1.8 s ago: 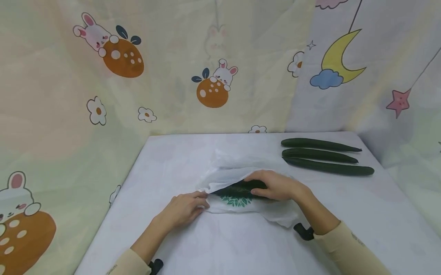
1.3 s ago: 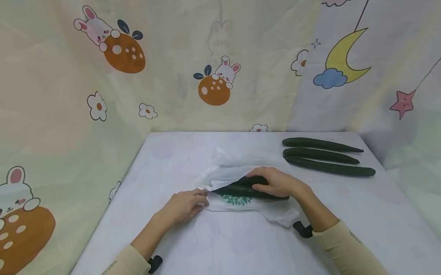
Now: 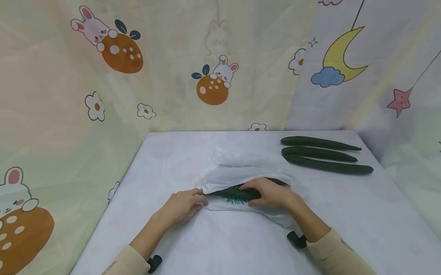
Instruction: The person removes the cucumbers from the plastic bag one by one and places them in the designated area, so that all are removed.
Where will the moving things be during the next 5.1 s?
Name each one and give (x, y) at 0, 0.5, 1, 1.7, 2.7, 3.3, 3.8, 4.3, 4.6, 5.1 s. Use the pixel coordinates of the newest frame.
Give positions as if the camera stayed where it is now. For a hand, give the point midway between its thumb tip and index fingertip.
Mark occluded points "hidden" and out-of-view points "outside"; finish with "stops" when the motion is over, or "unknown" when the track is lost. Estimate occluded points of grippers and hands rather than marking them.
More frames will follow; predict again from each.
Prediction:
long green cucumber: (247, 194) (246, 198) (249, 196) (241, 192) (246, 157) (277, 143) (309, 156) (324, 167) (334, 174) (345, 174)
right hand: (245, 199) (246, 201) (249, 198) (239, 195) (250, 160) (277, 144) (307, 156) (324, 169) (330, 176) (335, 175)

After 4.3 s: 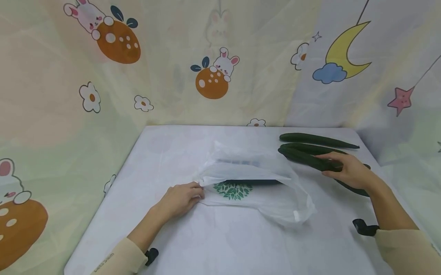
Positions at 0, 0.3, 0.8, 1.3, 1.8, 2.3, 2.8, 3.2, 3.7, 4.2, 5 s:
long green cucumber: (324, 165) (333, 172) (344, 173) (343, 172) (345, 176) stops
long green cucumber: (254, 182) (254, 182) (254, 182) (254, 182) (254, 182) (254, 182) (254, 182) (254, 182) (254, 182) (254, 182) (243, 182)
right hand: (323, 167) (328, 174) (334, 173) (329, 171) (314, 163) (298, 165) (280, 165) (263, 172) (246, 185) (241, 198) (243, 183)

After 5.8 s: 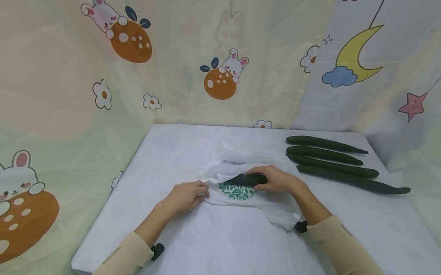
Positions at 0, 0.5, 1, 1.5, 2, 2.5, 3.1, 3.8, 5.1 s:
long green cucumber: (257, 180) (255, 182) (255, 184) (255, 192) (247, 190) (239, 183) (231, 184) (242, 174) (313, 173)
right hand: (252, 182) (252, 184) (256, 186) (263, 193) (256, 193) (248, 188) (243, 190) (258, 182) (322, 179)

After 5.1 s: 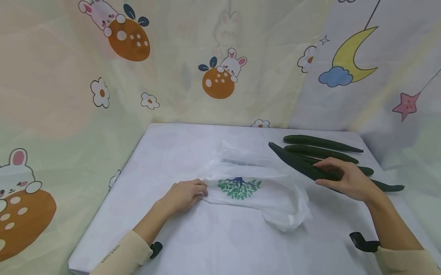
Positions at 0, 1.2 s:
long green cucumber: (310, 171) (339, 185)
right hand: (318, 177) (347, 189)

